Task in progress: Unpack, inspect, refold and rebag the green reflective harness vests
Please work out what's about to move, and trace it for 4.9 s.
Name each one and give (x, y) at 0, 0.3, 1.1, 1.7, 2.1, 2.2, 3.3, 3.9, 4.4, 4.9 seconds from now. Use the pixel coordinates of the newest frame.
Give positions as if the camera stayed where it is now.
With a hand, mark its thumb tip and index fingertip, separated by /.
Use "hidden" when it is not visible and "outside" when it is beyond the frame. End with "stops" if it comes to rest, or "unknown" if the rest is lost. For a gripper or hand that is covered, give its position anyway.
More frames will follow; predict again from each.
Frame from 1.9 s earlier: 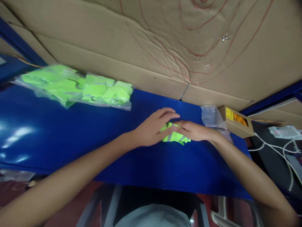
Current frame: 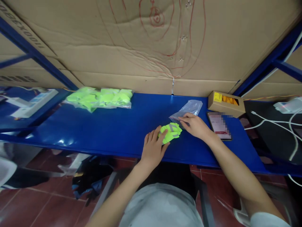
green reflective harness vest: (170, 132) (169, 131) (169, 128) (169, 128) (170, 122) (171, 121) (167, 108) stops
clear plastic zip bag: (188, 110) (183, 114) (184, 114) (183, 113) (180, 108) (179, 108) (164, 99) stops
left hand: (168, 142)/(167, 131) (169, 140)/(167, 129) (171, 136)/(169, 126) (171, 135)/(167, 121) (173, 131)/(167, 118) (174, 131)/(167, 118) (162, 110)/(167, 112) (160, 111)/(166, 112) (160, 110)/(169, 109) (161, 112)/(167, 108)
right hand: (181, 122)/(176, 119) (177, 126)/(170, 123) (173, 128)/(167, 124) (177, 128)/(171, 121) (177, 127)/(172, 123) (175, 128)/(170, 125) (168, 117)/(167, 110) (163, 129)/(161, 120) (168, 123)/(170, 114) (169, 122)/(165, 120)

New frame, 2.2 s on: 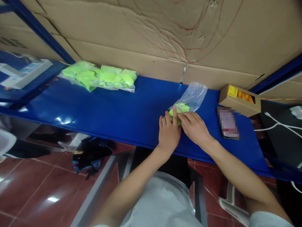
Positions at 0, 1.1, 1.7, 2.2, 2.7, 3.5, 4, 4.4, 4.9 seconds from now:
green reflective harness vest: (178, 112) (176, 97) (178, 97) (178, 96) (177, 96) (176, 101) (175, 104) stops
clear plastic zip bag: (192, 98) (175, 85) (182, 85) (181, 84) (178, 85) (176, 98) (174, 102) stops
left hand: (179, 123)/(174, 108) (170, 98)/(175, 101) (168, 99)/(174, 101) (168, 98)/(178, 98) (169, 100)/(175, 97) (180, 114)/(175, 112) (179, 113)/(176, 120) (182, 116)/(180, 125) (181, 115)/(178, 125)
right hand: (183, 120)/(176, 115) (177, 106)/(176, 98) (170, 120)/(169, 109) (176, 114)/(180, 103) (178, 113)/(173, 110) (180, 108)/(181, 106) (181, 108)/(179, 108) (183, 107)/(184, 109) (180, 111)/(180, 111)

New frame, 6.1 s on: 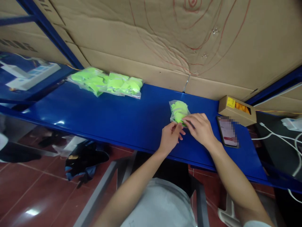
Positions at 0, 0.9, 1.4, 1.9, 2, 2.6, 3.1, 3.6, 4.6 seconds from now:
green reflective harness vest: (179, 112) (181, 113) (181, 115) (180, 114) (180, 115) (179, 115) (183, 115) (185, 110) (181, 110)
clear plastic zip bag: (179, 112) (181, 113) (180, 115) (179, 114) (179, 115) (179, 114) (183, 114) (185, 109) (182, 110)
left hand: (183, 123)/(183, 128) (185, 127)/(184, 133) (184, 131)/(182, 137) (182, 132)/(182, 137) (182, 133)/(182, 138) (184, 130)/(184, 134) (182, 123)/(184, 114) (186, 119)/(191, 111) (180, 114)/(183, 112)
right hand: (186, 122)/(182, 120) (183, 122)/(184, 123) (183, 123)/(184, 124) (181, 126)/(184, 126) (181, 125)/(184, 126) (183, 121)/(184, 122) (189, 121)/(184, 118) (188, 122)/(187, 115) (187, 121)/(187, 115)

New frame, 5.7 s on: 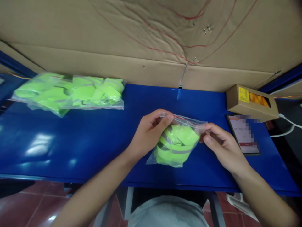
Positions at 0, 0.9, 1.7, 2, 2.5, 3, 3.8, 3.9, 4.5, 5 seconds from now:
green reflective harness vest: (176, 145) (181, 146) (184, 145) (181, 142) (182, 141) (180, 148) (176, 159) (176, 159) (175, 159) (173, 162)
clear plastic zip bag: (176, 141) (180, 143) (183, 142) (181, 139) (182, 138) (180, 145) (176, 155) (176, 155) (174, 156) (173, 159)
left hand: (176, 116)/(176, 121) (181, 120)/(183, 122) (192, 138)/(185, 121) (189, 136)/(183, 120) (187, 134)/(182, 121) (186, 131)/(179, 125) (188, 136)/(185, 135) (187, 137)/(185, 136) (190, 136)/(187, 137) (190, 138)/(186, 140)
right hand: (201, 139)/(198, 137) (200, 127)/(201, 134) (202, 125)/(202, 132) (204, 126)/(202, 129) (207, 127)/(209, 132) (197, 135)/(198, 135) (189, 140)/(189, 141) (189, 140)/(189, 143) (191, 137)/(190, 140) (189, 142)/(189, 144)

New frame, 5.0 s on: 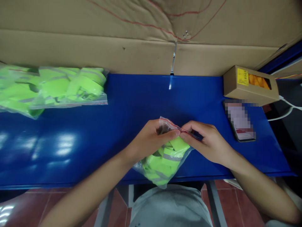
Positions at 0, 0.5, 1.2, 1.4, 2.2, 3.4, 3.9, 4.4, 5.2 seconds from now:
green reflective harness vest: (165, 159) (167, 156) (166, 160) (167, 159) (169, 159) (172, 163) (171, 166) (179, 156) (177, 161)
clear plastic zip bag: (165, 155) (166, 153) (166, 156) (166, 155) (168, 156) (171, 160) (169, 163) (178, 154) (176, 157)
left hand: (183, 131)/(179, 132) (182, 128)/(179, 129) (182, 130)/(178, 131) (182, 131)/(179, 132) (180, 131)/(179, 132) (184, 137)/(181, 136) (183, 139)/(180, 139) (176, 123)/(173, 125) (178, 127)/(174, 128)
right hand: (181, 135)/(182, 137) (183, 130)/(181, 132) (181, 135)/(184, 139) (183, 134)/(183, 138) (186, 135)/(186, 137) (184, 139)/(185, 142) (183, 139)/(182, 141) (192, 130)/(195, 136) (191, 136)/(193, 141)

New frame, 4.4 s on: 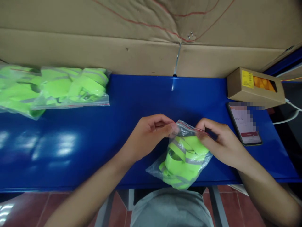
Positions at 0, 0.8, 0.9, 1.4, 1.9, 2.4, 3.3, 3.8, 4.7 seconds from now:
green reflective harness vest: (184, 161) (182, 167) (182, 167) (180, 169) (179, 171) (181, 169) (178, 170) (176, 166) (172, 153)
clear plastic zip bag: (182, 158) (181, 162) (181, 163) (179, 164) (178, 167) (180, 165) (177, 166) (174, 162) (172, 151)
left hand: (181, 126)/(178, 129) (183, 131)/(178, 131) (183, 131)/(179, 133) (185, 136)/(180, 137) (186, 142)/(181, 142) (186, 138)/(183, 139) (189, 141)/(185, 142) (185, 138)/(181, 139) (178, 128)/(175, 130)
right hand: (196, 133)/(200, 140) (196, 139)/(198, 145) (195, 139)/(198, 146) (193, 139)/(195, 146) (190, 143)/(191, 148) (193, 140)/(193, 144) (188, 142)/(187, 142) (190, 140)/(190, 143) (198, 131)/(196, 132)

